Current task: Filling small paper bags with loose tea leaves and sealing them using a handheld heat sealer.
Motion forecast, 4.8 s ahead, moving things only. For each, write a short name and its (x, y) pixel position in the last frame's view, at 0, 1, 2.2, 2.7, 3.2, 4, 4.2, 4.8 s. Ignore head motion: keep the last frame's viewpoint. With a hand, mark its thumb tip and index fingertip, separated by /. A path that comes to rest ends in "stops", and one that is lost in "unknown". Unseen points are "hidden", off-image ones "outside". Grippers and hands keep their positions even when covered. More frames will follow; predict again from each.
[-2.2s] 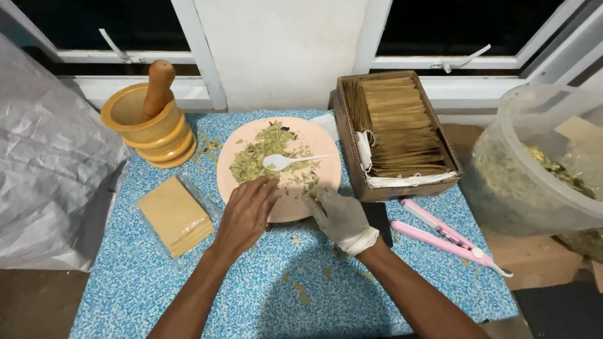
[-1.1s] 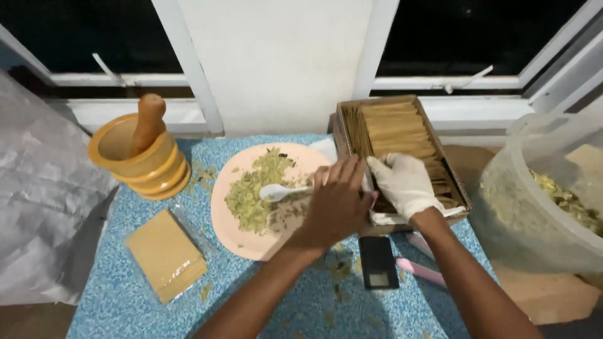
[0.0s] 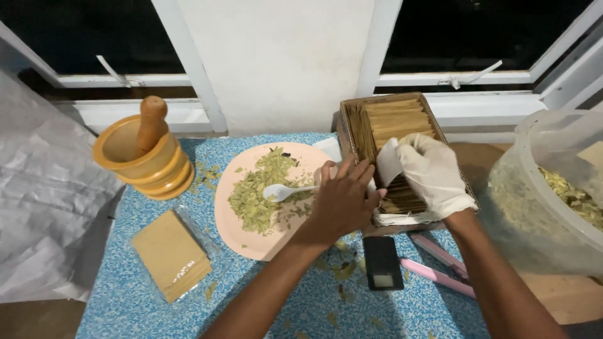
small white tea bag: (388, 162) (298, 233) (311, 238) (304, 244) (309, 249) (309, 246) (310, 239) (315, 230)
left hand: (382, 191)/(373, 167) (300, 228)/(290, 230) (310, 244)/(299, 238) (292, 227)/(293, 227) (298, 233)/(299, 234) (293, 230)/(297, 227) (299, 235)/(301, 232) (288, 240)/(291, 219)
right hand: (404, 151)/(394, 155) (298, 233)/(294, 229) (306, 221)/(311, 224) (306, 232)/(305, 217) (308, 240)/(303, 225) (306, 236)/(304, 227) (313, 231)/(312, 227) (304, 224)/(306, 219)

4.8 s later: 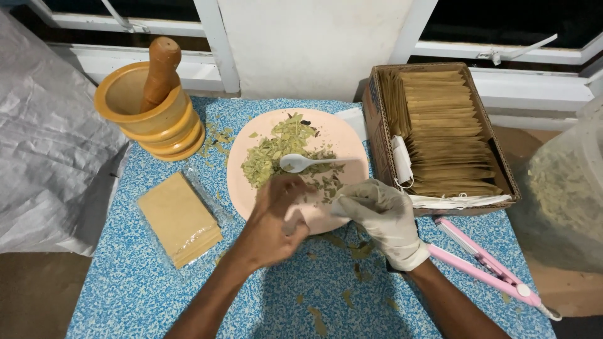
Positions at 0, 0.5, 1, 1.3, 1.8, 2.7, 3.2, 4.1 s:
small white tea bag: (341, 208) (330, 217) (333, 218) (334, 220) (335, 216) (333, 208) (326, 202) (318, 185)
pink handheld heat sealer: (483, 265) (483, 265) (483, 265) (483, 265) (483, 265) (483, 265) (467, 255) (463, 263)
left hand: (310, 216)/(314, 194) (330, 221)/(327, 199) (330, 215)/(326, 208) (329, 214)/(323, 208) (324, 209)/(323, 205) (318, 207)/(315, 203) (309, 208)/(310, 197) (302, 190)/(300, 178)
right hand: (329, 201)/(332, 196) (326, 210)/(330, 203) (327, 206)/(334, 202) (323, 205)/(333, 198) (332, 204)/(338, 191) (337, 223)/(353, 174) (429, 264)/(460, 219) (441, 281)/(444, 228)

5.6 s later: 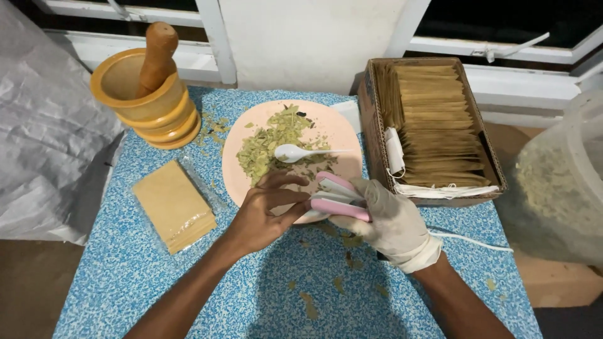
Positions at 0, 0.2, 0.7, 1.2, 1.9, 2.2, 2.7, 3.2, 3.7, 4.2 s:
right hand: (330, 219)/(343, 177) (322, 224)/(337, 181) (329, 225)/(347, 189) (337, 221)/(353, 203) (341, 222)/(359, 210) stops

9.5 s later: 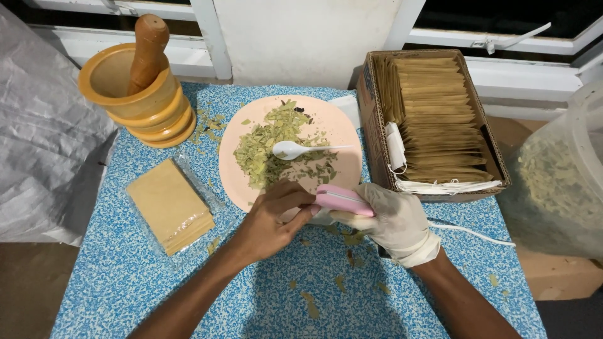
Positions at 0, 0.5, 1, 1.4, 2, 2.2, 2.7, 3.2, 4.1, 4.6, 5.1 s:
small white tea bag: (321, 216) (322, 212) (321, 214) (321, 214) (321, 215) (321, 214) (322, 214) (323, 214) (333, 202) stops
pink handheld heat sealer: (359, 205) (358, 205) (359, 206) (358, 206) (360, 206) (359, 206) (360, 207) (360, 207) (396, 217) (463, 249) (466, 249)
right hand: (343, 213)/(363, 208) (340, 213)/(362, 209) (343, 213)/(364, 208) (346, 214)/(368, 208) (342, 215)/(365, 208) (346, 214)/(365, 207) (341, 215)/(360, 208) (347, 211)/(363, 205) (365, 237)/(383, 201) (433, 261)/(433, 213) (435, 258)/(455, 216)

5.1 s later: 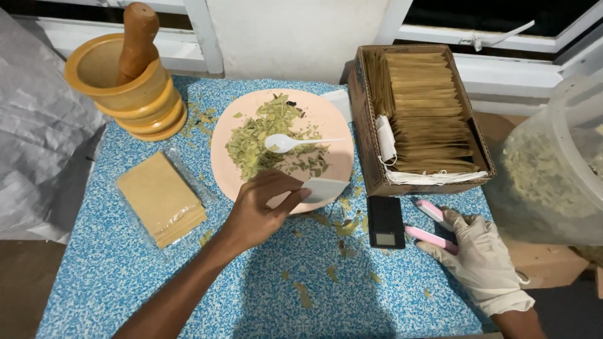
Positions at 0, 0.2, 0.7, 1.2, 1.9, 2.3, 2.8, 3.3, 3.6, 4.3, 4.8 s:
small white tea bag: (323, 190) (323, 189) (314, 173) (314, 177) (306, 190) (307, 190) (304, 191) (239, 153) (222, 148) (226, 149) (229, 150)
left hand: (304, 195)/(305, 187) (302, 195)/(304, 189) (296, 179)/(298, 176) (300, 184)/(300, 187) (305, 204)/(304, 186) (307, 204)/(308, 197) (299, 197)/(303, 193) (240, 162)/(242, 159) (220, 157)/(224, 160) (226, 159)/(228, 161) (226, 160)/(227, 159)
right hand: (425, 249)/(444, 208) (425, 255)/(451, 204) (297, 203)/(296, 171) (298, 181)/(305, 175) (292, 192)/(290, 191) (290, 197)/(294, 189) (287, 200)/(293, 186) (236, 226)/(247, 225) (198, 223)/(197, 219) (193, 208)/(197, 223) (197, 213)/(199, 219)

